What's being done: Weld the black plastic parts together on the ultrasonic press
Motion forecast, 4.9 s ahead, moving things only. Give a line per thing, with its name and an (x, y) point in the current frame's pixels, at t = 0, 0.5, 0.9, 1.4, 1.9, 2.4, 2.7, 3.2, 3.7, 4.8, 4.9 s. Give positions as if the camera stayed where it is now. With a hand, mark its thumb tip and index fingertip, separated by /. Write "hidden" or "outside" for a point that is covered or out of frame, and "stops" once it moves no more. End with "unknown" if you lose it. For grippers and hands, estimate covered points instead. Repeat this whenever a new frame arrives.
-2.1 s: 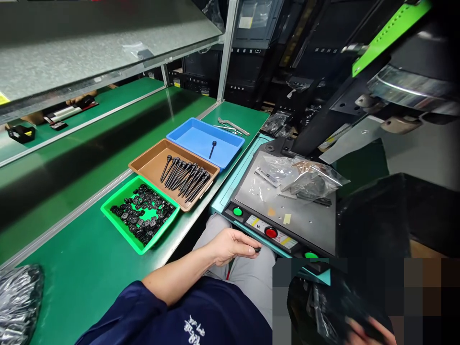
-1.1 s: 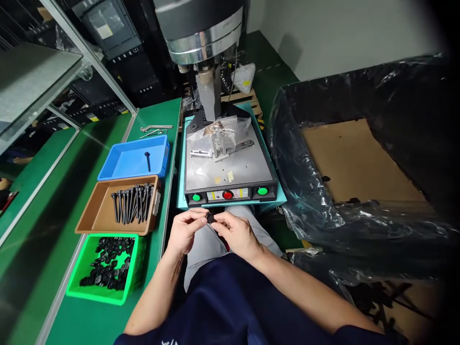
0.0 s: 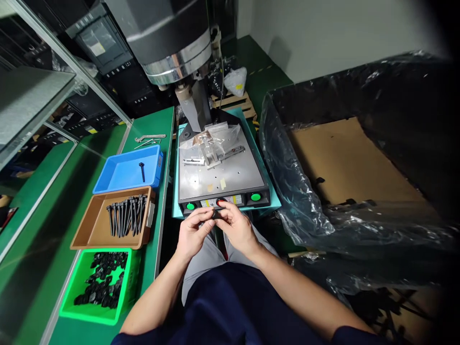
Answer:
black plastic rod with round cap: (217, 214) (243, 194) (235, 196) (227, 178) (210, 154) (201, 149) stops
clear plastic film: (210, 146) (210, 146) (210, 146) (210, 146) (201, 161) (196, 156) (196, 158) (203, 159) (202, 157) (205, 151) (205, 151)
left hand: (215, 222)/(214, 213) (197, 185)/(196, 186) (194, 181)/(194, 182) (184, 182)/(184, 179) (186, 172)/(174, 167) (185, 170)/(177, 163) (185, 170)/(178, 163) (189, 174)/(185, 168) (188, 177)/(183, 169) (175, 201)/(166, 199) (181, 205)/(171, 202)
right hand: (217, 218)/(215, 207) (239, 184)/(238, 178) (236, 177)/(237, 176) (216, 161)/(218, 162) (207, 149)/(208, 142) (200, 140)/(202, 134) (200, 138)/(201, 135) (221, 136)/(216, 137) (215, 143)/(219, 143) (254, 173)/(256, 171) (258, 184)/(264, 178)

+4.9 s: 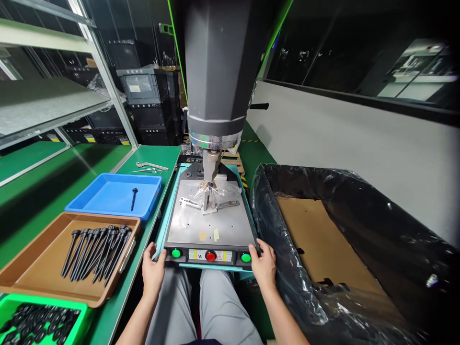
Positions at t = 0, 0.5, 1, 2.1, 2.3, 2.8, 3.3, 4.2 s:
black plastic rod with round cap: (208, 195) (208, 195) (208, 195) (208, 195) (208, 195) (208, 195) (210, 189) (231, 235)
clear plastic film: (207, 196) (207, 196) (207, 196) (207, 196) (207, 196) (204, 207) (200, 203) (200, 207)
left hand: (166, 248)/(155, 241) (176, 252)/(166, 242) (185, 236)/(181, 232) (171, 224)/(167, 221) (176, 228)/(173, 226) (190, 232)/(199, 234) (189, 214)/(187, 217) (193, 233)/(190, 233)
right hand: (251, 244)/(255, 238) (249, 259)/(261, 245) (249, 260)/(259, 245) (252, 254)/(261, 244) (231, 230)/(237, 219) (204, 221)/(203, 221) (210, 191)/(211, 183) (227, 236)/(230, 227)

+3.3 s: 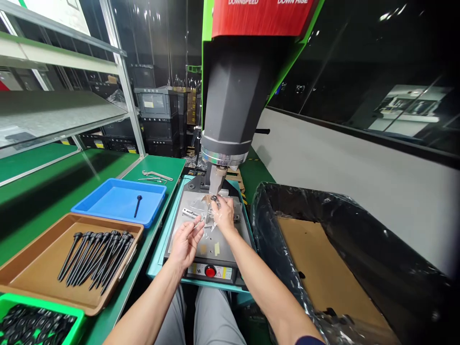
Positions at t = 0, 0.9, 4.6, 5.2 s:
black plastic rod with round cap: (215, 200) (234, 246) hidden hidden
left hand: (194, 223)/(191, 226) (195, 244)/(191, 243) (161, 283)/(162, 277) (174, 281)/(173, 281)
right hand: (214, 203)/(214, 196) (230, 248)/(233, 239) (193, 341)/(187, 320) (195, 332)/(184, 324)

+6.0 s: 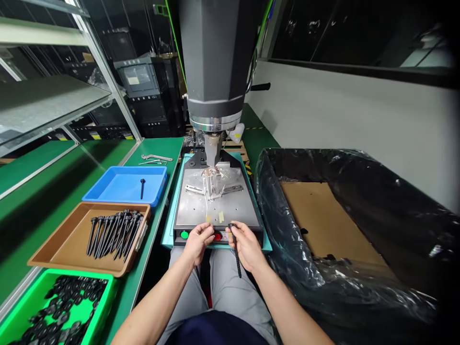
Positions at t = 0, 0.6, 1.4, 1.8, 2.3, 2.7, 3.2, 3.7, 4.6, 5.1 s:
black plastic rod with round cap: (236, 249) (222, 217) (217, 180) (214, 181) stops
clear plastic film: (212, 190) (208, 190) (200, 183) (200, 183) (202, 182) (203, 183) (202, 188) (201, 188) (207, 183) (207, 183)
left hand: (213, 227)/(211, 224) (195, 208)/(193, 211) (191, 199)/(190, 204) (191, 198)/(190, 202) (192, 198)/(191, 203) (195, 200)/(194, 204) (194, 205)/(192, 205) (193, 205)/(191, 205) (180, 230)/(169, 223) (185, 232)/(176, 223)
right hand: (231, 227)/(231, 224) (216, 200)/(217, 199) (210, 172)/(211, 167) (212, 170)/(210, 169) (229, 161)/(222, 165) (221, 161)/(228, 158) (218, 166)/(225, 161) (221, 166)/(226, 160) (253, 221)/(261, 212) (252, 235)/(259, 221)

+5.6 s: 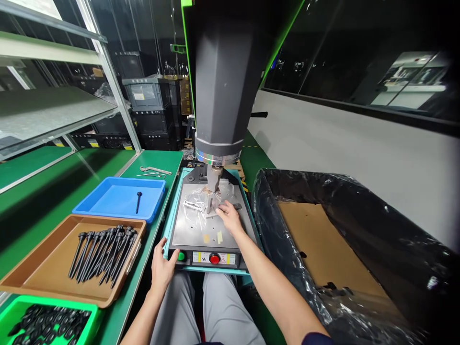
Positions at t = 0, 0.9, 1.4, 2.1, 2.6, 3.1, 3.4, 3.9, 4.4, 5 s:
black plastic rod with round cap: (211, 202) (211, 202) (211, 202) (211, 202) (221, 191) (220, 189) (233, 200) (242, 236) (212, 259) (169, 272)
clear plastic film: (205, 201) (202, 203) (198, 208) (198, 205) (203, 202) (199, 204) (208, 204) (207, 218) stops
left hand: (176, 249)/(166, 237) (193, 212)/(187, 213) (175, 213)/(173, 216) (168, 224)/(167, 223) (182, 228)/(166, 225) (183, 228)/(167, 223) (183, 229)/(169, 221) (193, 246)/(187, 235) (208, 279)/(209, 276) (165, 289)/(170, 283)
right hand: (217, 210)/(222, 201) (220, 225)/(221, 226) (220, 226)/(220, 226) (223, 197)/(222, 195) (214, 194)/(215, 193) (211, 190)/(213, 187) (227, 203)/(231, 199) (236, 244)/(244, 236) (204, 281)/(208, 259) (156, 277)/(161, 267)

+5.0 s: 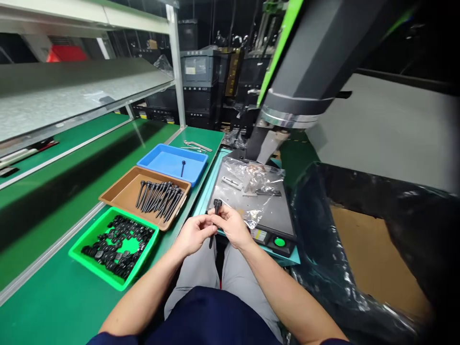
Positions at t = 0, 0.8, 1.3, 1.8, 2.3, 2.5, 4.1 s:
left hand: (217, 227)/(219, 225) (145, 193)/(143, 192) (208, 195)/(208, 195) (224, 190)/(227, 185) (225, 193)/(225, 191) (222, 196)/(221, 195) (232, 217)/(235, 217)
right hand: (212, 216)/(212, 213) (266, 240)/(263, 239) (266, 206)/(272, 202) (259, 208)/(261, 205) (261, 210)/(262, 207) (263, 209)/(264, 207) unknown

